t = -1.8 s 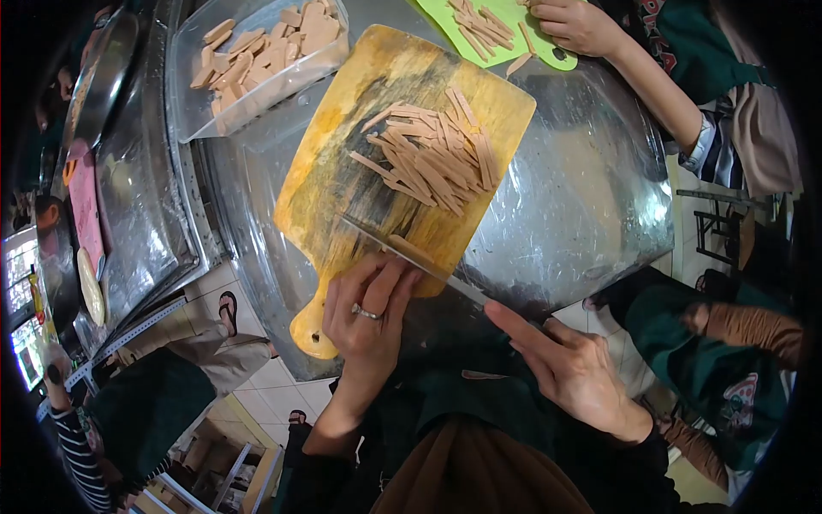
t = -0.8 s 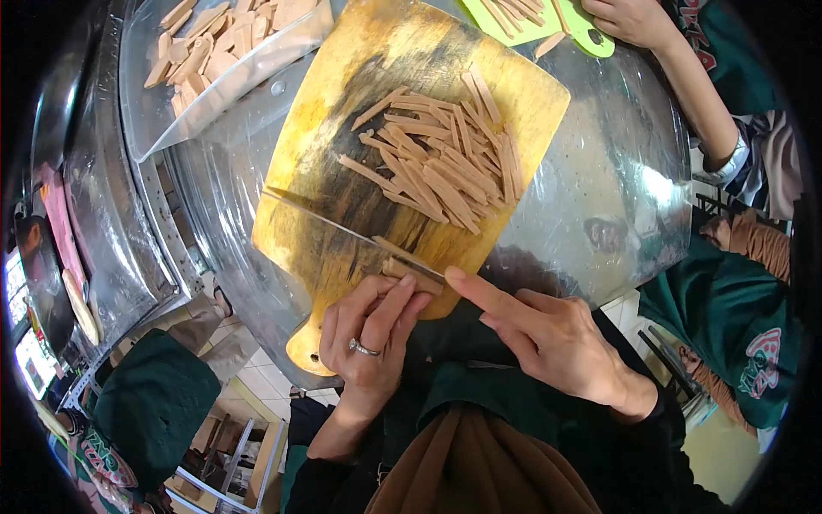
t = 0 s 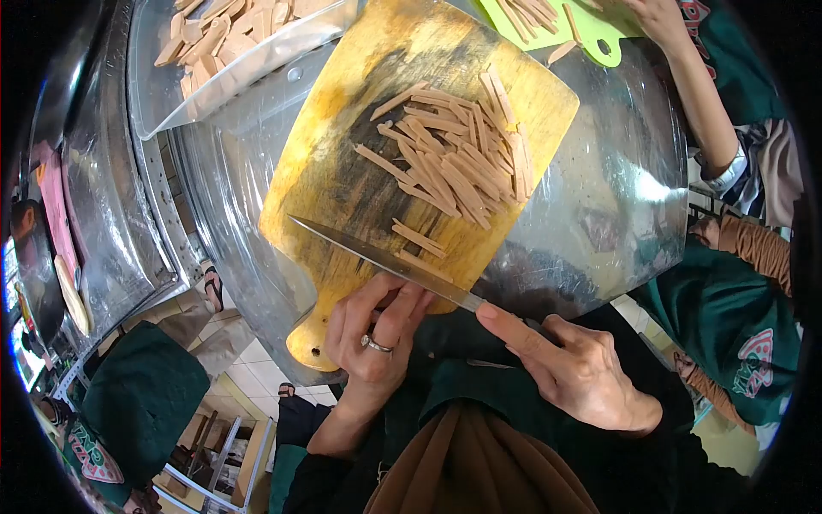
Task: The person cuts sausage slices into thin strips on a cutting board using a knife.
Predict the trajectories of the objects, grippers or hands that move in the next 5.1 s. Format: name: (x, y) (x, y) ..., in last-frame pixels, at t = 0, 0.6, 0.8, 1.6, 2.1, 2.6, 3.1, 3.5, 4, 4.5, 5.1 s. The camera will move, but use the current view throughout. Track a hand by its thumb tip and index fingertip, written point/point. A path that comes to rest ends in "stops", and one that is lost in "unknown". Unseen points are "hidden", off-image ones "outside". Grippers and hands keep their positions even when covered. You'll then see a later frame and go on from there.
large kitchen knife with black handle: (434, 284) (437, 290) (414, 272) (438, 286) (438, 296) (440, 301) (431, 293) (413, 256) (409, 270) (503, 188) (511, 247)
small stack of sausage slices: (419, 270) (420, 278) (421, 280) (416, 275) hidden hidden hidden (415, 271) (415, 269) (394, 285) (401, 259)
left hand: (422, 292)/(413, 282) (416, 298)/(410, 286) (420, 292)/(413, 280) (417, 289)/(414, 281) (415, 297)/(409, 293) (418, 300)/(409, 292) (419, 300)/(410, 290) (421, 285)/(412, 279) (416, 284)/(412, 280) (408, 297)/(414, 278) (394, 261)/(381, 245)
right hand: (521, 351)/(482, 309) (520, 361)/(487, 305) (501, 339)/(463, 286) (526, 354)/(497, 311) (522, 356)/(483, 322) (537, 366)/(482, 325) (522, 357)/(471, 317) (486, 312)/(456, 252) (498, 325)/(462, 289) (551, 275)/(536, 195) (548, 310)/(546, 251)

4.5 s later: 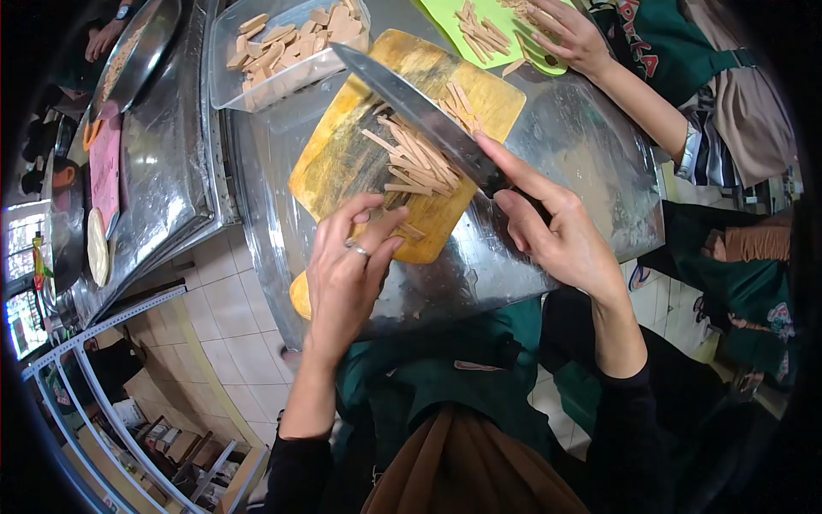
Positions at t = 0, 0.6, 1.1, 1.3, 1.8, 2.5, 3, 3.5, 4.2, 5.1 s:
large kitchen knife with black handle: (452, 139) (463, 181) (471, 196) (460, 230) (467, 216) (482, 206) (458, 236) (439, 239) (455, 241) (486, 268)
small stack of sausage slices: (383, 227) (389, 205) (390, 196) (389, 219) (364, 205) (384, 224) (387, 222) (387, 215) (395, 214) hidden
left hand: (394, 242)/(398, 219) (383, 202)/(375, 196) (382, 196)/(381, 191) (382, 237)/(385, 222) (351, 213)/(349, 196) (374, 257)/(390, 230) (384, 255)/(398, 228) (383, 255)/(401, 223) (387, 250)/(398, 222) (386, 256)/(389, 226)
right hand: (500, 204)/(476, 142) (508, 245)/(491, 183) (517, 267)/(504, 212) (509, 290)/(493, 239) (524, 289)/(510, 237) (531, 287)/(527, 236) (520, 305)/(504, 265) (511, 300)/(484, 257) (524, 312)/(506, 269) (516, 317)/(504, 260)

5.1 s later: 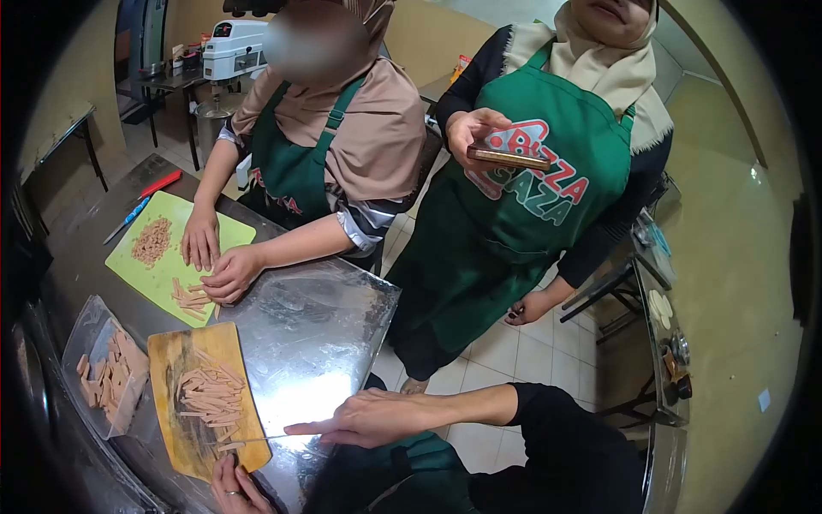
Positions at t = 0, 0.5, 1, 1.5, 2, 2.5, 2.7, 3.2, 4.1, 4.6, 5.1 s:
large kitchen knife with black handle: (280, 436) (264, 433) (232, 402) (226, 363) (230, 359) (234, 365) (230, 367) (246, 382) (246, 410) (249, 411) (256, 419)
oblong sausage slice: hidden hidden hidden hidden hidden hidden hidden (194, 446) (225, 454) (225, 447) (227, 447)
oval sausage slice: hidden hidden hidden hidden hidden hidden hidden (210, 460) (185, 448) stops
left hand: (241, 470)/(228, 454) (220, 486)/(215, 479) (218, 480)/(214, 472) (93, 389)/(86, 371) (100, 403)/(97, 382) (104, 390)/(103, 386) (97, 374)/(94, 371) (202, 437)/(203, 460) (229, 460)/(208, 453) (232, 455)/(218, 447) (234, 464)/(214, 454)
right hand: (327, 442)/(283, 424) (308, 435)/(268, 424) (269, 402)/(242, 388) (260, 373)/(239, 356) (271, 371)/(247, 354) (276, 375)/(253, 357) (275, 378)/(252, 360) (287, 393)/(260, 375) (301, 419)/(270, 404) (305, 420)/(274, 405) (311, 421)/(277, 409)

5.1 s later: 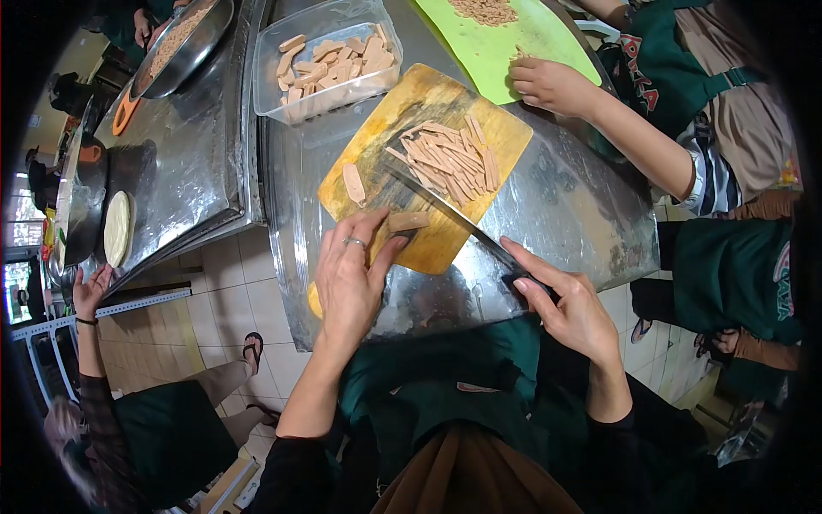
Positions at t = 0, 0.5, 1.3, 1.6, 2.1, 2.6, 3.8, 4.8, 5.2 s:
large kitchen knife with black handle: (473, 229) (481, 257) (464, 264) (464, 274) (451, 265) (455, 242) (466, 256) (456, 219) (471, 211)
oblong sausage slice: (407, 221) (415, 231) (416, 232) (417, 237) (410, 235) (414, 233) (406, 227) (413, 243) (415, 236)
left hand: (394, 241)/(384, 215) (400, 241)/(400, 215) (414, 253)/(407, 232) (409, 259)/(404, 239) (417, 259)/(409, 235) (417, 250)/(410, 228) (415, 242)/(406, 233) (409, 255)/(407, 242) (411, 253)/(409, 236)
right hand: (521, 286)/(505, 243) (533, 313)/(516, 267) (540, 327)/(503, 271) (549, 339)/(502, 279) (533, 316)/(489, 260) (524, 299)/(493, 248) (523, 310)/(500, 262) (479, 271)/(468, 255) (491, 261)/(479, 268)

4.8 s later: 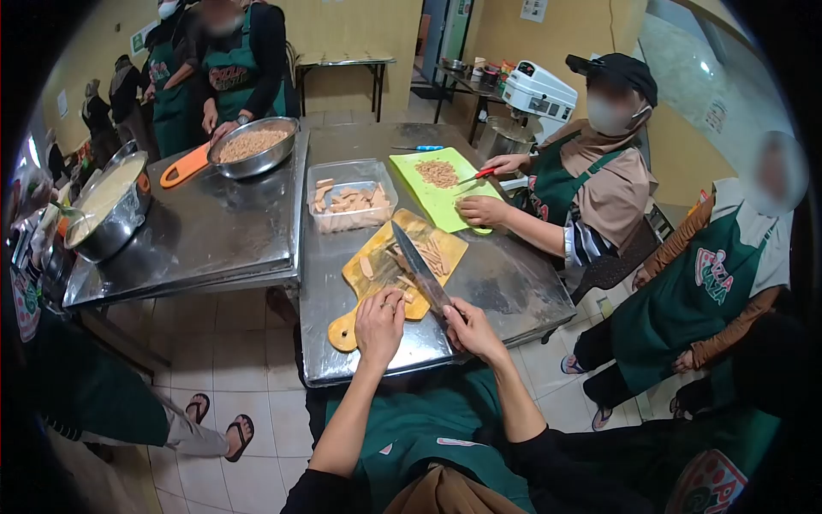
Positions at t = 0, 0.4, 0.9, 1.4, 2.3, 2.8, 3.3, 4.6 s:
large kitchen knife with black handle: (428, 280) (436, 276) (429, 277) (424, 303) (425, 326) (424, 318) (428, 324) (428, 338)
left hand: (401, 303)/(399, 295) (401, 304)/(400, 292) (398, 309)/(402, 292) (396, 315)/(401, 294) (393, 324)/(400, 303) (394, 316)/(401, 298) (394, 319)/(399, 301) (398, 323)/(400, 305)
right hand: (443, 309)/(435, 306) (450, 302)/(443, 312) (455, 316)/(450, 284) (471, 329)/(447, 300) (487, 339)/(443, 311) (480, 338)/(445, 307) (489, 342)/(450, 309) (487, 349)/(450, 324)

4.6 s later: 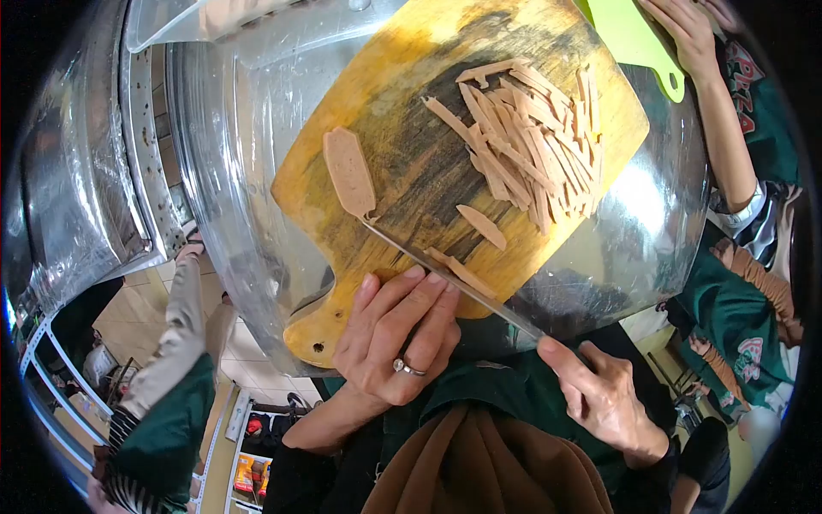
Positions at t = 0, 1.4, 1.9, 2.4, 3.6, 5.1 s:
large kitchen knife with black handle: (488, 302) (510, 297) (500, 301) (506, 268) (574, 292) (519, 284)
oblong sausage slice: (447, 278) (456, 269) (457, 270) (450, 261) (481, 220) (453, 239)
left hand: (437, 310)/(450, 285) (422, 308)/(455, 283) (424, 304)/(454, 281) (421, 300)/(454, 272) (450, 235)/(456, 207) (413, 282)/(446, 255)
right hand: (567, 386)/(540, 343) (565, 371)/(561, 342) (574, 377)/(552, 341) (564, 321)/(553, 275) (592, 362)/(609, 339) (578, 355)/(575, 323)

